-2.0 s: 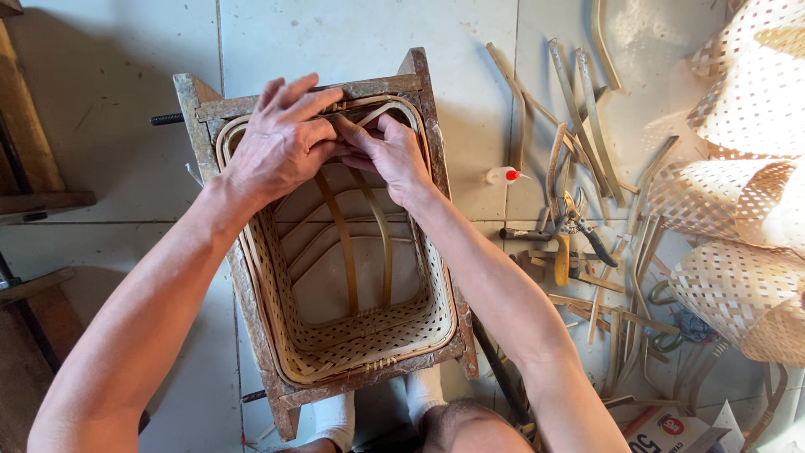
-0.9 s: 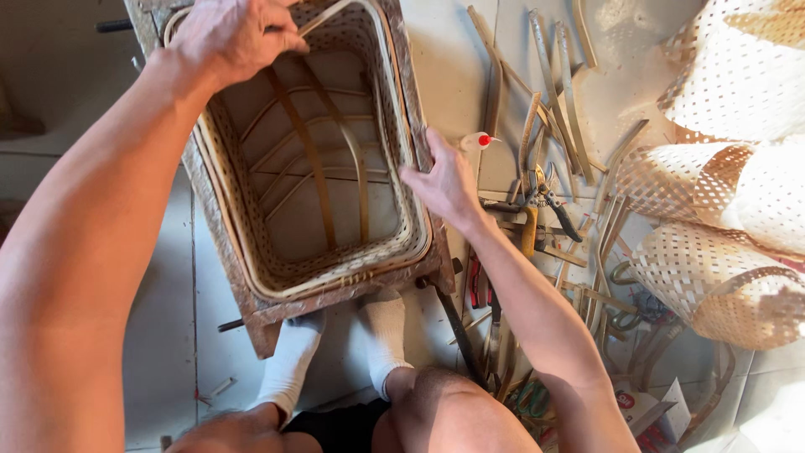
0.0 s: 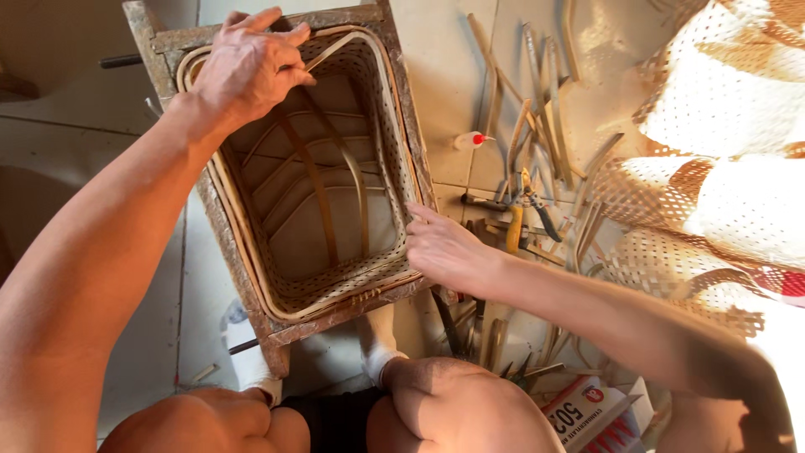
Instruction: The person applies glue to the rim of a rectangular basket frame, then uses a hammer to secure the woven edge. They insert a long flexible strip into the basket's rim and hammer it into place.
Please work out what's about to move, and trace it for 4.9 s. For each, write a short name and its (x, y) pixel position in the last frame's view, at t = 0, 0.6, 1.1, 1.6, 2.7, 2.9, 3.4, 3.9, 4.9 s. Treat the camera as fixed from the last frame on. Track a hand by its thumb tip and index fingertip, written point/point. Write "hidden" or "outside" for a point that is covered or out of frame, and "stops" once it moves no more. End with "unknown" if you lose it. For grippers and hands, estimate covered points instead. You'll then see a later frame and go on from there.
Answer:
hammer with dark handle: (447, 321) (447, 321) (447, 321) (447, 321) (484, 312) (524, 303) (471, 231) (473, 243) (345, 260)
long flexible bamboo rim strip: (333, 48) (332, 49) (312, 57) (322, 48) (328, 39) (327, 37) (336, 42) (334, 45) (323, 45)
dark-bladed knife: (482, 299) (482, 299) (482, 299) (519, 299) (547, 308) stops
right hand: (429, 257)/(426, 260) (431, 276)/(422, 266) (463, 252)/(461, 236) (508, 311)/(514, 305) (476, 326)/(481, 325) (509, 316)/(513, 307) (439, 233)/(452, 234) (437, 244)/(451, 245) (343, 275)/(341, 283)

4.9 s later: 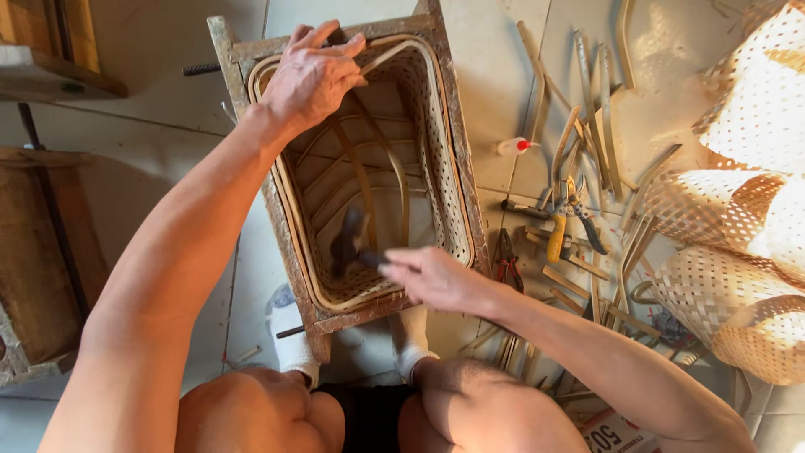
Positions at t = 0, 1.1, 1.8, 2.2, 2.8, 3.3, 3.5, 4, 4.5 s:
hammer with dark handle: (392, 267) (473, 302) (483, 324) (505, 308) (536, 255) (525, 231) (515, 238) (477, 241) (392, 268)
long flexible bamboo rim strip: (384, 57) (384, 51) (388, 50) (386, 46) (383, 49) (393, 44) (394, 38) (400, 37) (389, 39)
left hand: (357, 77)/(356, 80) (350, 68)/(351, 74) (359, 74)/(352, 74) (359, 65)/(353, 77) (352, 73)/(357, 75) (363, 61)/(362, 65) (361, 64)/(361, 62) (366, 62)/(361, 67) (361, 59)/(364, 69)
right hand: (387, 281)/(383, 287) (459, 307)/(457, 280) (462, 331)/(462, 295) (492, 313)/(494, 285) (507, 258)/(518, 245) (485, 232)/(493, 224) (478, 232)/(489, 225) (456, 252)/(459, 246) (384, 277)/(381, 272)

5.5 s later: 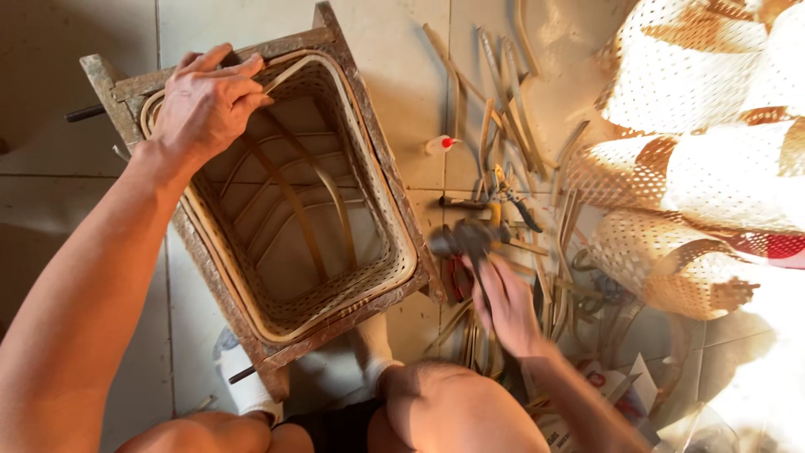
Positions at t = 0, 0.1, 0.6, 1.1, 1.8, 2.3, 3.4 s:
hammer with dark handle: (482, 274) (496, 322) (434, 334) stops
long flexible bamboo rim strip: (288, 73) (286, 75) (284, 73) (286, 80) (287, 80) (282, 82) (261, 96)
left hand: (259, 99)/(256, 98) (258, 97)/(257, 95) (254, 99)/(258, 97) (263, 104)/(259, 103) (260, 109)/(257, 106) (254, 113)/(252, 108) (242, 130)/(236, 123)
right hand: (473, 270)/(456, 273) (469, 305)/(456, 303) (440, 321)/(436, 314) (405, 268)/(408, 266) (413, 287)/(419, 273) (408, 285)/(411, 279) (293, 250)/(290, 244)

